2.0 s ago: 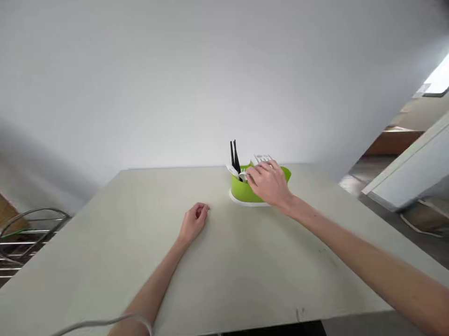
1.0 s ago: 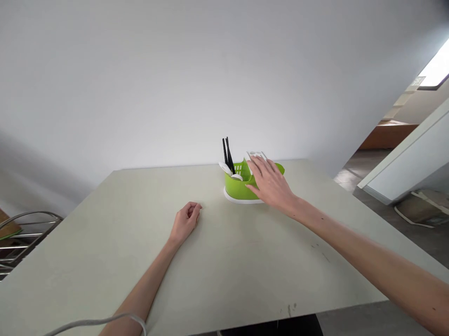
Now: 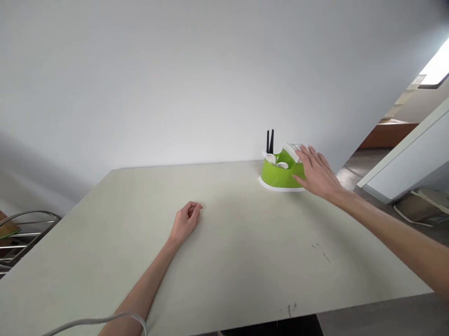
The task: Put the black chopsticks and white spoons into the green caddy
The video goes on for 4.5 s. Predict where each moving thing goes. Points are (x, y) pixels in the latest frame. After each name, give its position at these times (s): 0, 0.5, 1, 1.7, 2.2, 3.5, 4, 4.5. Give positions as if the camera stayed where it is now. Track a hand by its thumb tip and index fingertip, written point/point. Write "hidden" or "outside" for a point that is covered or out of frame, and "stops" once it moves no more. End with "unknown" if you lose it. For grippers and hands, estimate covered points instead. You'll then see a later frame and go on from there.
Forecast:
green utensil caddy: (289, 172) (288, 169) (288, 169) (288, 169) (288, 169) (288, 169) (287, 169) (272, 173)
right hand: (293, 173)/(295, 151) (274, 212)/(271, 209) (272, 206)/(269, 208) (279, 165)/(276, 156) (274, 167)/(267, 153) (298, 181)/(308, 165) (295, 188)/(301, 173) (276, 193)/(285, 177)

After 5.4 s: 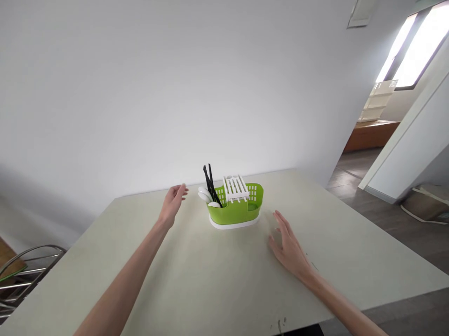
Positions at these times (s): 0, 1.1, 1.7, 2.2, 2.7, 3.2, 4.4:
bunch of black chopsticks: (211, 188) (221, 186) (221, 187) (223, 192) (224, 198) (227, 199) (181, 161)
left hand: (186, 184)/(186, 188) (222, 177)/(221, 173) (228, 174)/(221, 174) (223, 185)/(221, 187) (232, 209)/(226, 203) (228, 199)/(225, 198) (157, 148)/(157, 153)
right hand: (272, 236)/(274, 213) (283, 240)/(278, 228) (284, 241)/(278, 229) (283, 241)/(278, 230) (283, 241)/(278, 231) stops

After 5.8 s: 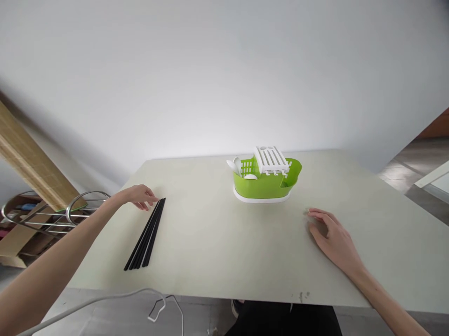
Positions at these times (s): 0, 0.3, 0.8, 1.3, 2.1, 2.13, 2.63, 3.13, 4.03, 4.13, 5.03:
bunch of white spoons: (239, 169) (239, 169) (239, 169) (239, 169) (245, 166) (246, 166) (242, 160) (217, 182) (174, 221) (174, 222) (178, 215)
left hand: (162, 202)/(155, 203) (169, 185)/(162, 188) (230, 183)/(223, 155) (255, 172)/(250, 166) (252, 159)/(243, 163) (251, 158)/(243, 162) (242, 141)/(233, 148) unknown

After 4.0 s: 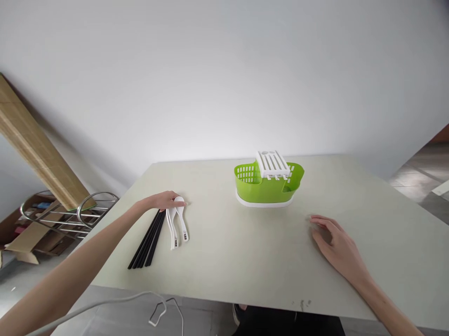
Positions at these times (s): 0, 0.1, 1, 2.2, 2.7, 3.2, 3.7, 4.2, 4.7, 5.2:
green utensil caddy: (268, 184) (268, 184) (268, 184) (217, 168) (187, 170) stops
left hand: (188, 205)/(175, 209) (189, 207)/(176, 209) (193, 187)/(186, 189) (217, 158)/(219, 147) (184, 160)/(184, 149) (242, 199)/(245, 195) (241, 196)/(243, 203) (244, 199)/(246, 207) (250, 202)/(250, 211) (260, 205)/(260, 215)

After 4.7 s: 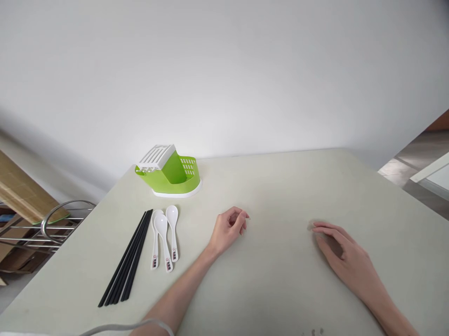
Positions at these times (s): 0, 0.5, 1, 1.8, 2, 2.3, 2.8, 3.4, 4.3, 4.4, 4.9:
bunch of black chopsticks: (129, 259) (129, 259) (129, 259) (129, 259) (129, 259) (128, 253) (123, 241) (146, 220) (250, 231) (249, 237) (248, 243)
left hand: (246, 212)/(247, 221) (259, 215)/(258, 225) (254, 217)/(253, 227) (140, 257)/(125, 247) (138, 265)/(118, 254) (126, 267)/(116, 265) (106, 262)/(109, 257) (138, 243)/(137, 237) (240, 251)/(236, 245) (242, 248)/(230, 240) (166, 230)/(145, 238)

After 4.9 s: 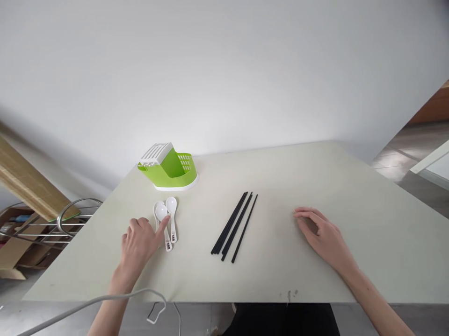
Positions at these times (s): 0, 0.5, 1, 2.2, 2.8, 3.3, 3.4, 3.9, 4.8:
green utensil caddy: (168, 169) (168, 169) (168, 169) (168, 169) (168, 169) (168, 169) (170, 169) (203, 163) (257, 167)
bunch of white spoons: (167, 220) (184, 208) (229, 201) (279, 217) (273, 221) stops
left hand: (165, 218)/(147, 226) (183, 216)/(176, 221) (229, 211)/(223, 216) (278, 232)/(265, 220) (258, 222)/(250, 209) (168, 157)/(166, 153) (167, 158)/(166, 153) (203, 149)/(198, 142) (274, 148)/(271, 141)
right hand: (299, 220)/(294, 220) (299, 219)/(294, 219) (301, 217)/(295, 218) (297, 219)/(290, 215) (296, 220)/(293, 219) (295, 219)/(291, 211) (295, 217)/(293, 209) (307, 210)/(305, 206) (307, 208)/(304, 206)

